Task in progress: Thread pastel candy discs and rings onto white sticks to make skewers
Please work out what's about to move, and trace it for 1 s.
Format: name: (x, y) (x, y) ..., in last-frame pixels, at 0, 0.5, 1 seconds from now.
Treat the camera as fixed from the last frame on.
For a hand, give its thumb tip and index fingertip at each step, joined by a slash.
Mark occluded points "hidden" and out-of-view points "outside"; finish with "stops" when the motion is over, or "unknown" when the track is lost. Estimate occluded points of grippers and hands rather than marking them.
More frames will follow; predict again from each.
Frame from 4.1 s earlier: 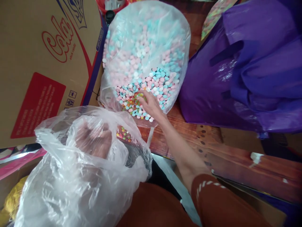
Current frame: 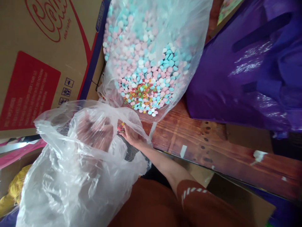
right hand: (122, 132)/(123, 125) (122, 129)/(120, 129) (123, 126)/(122, 132)

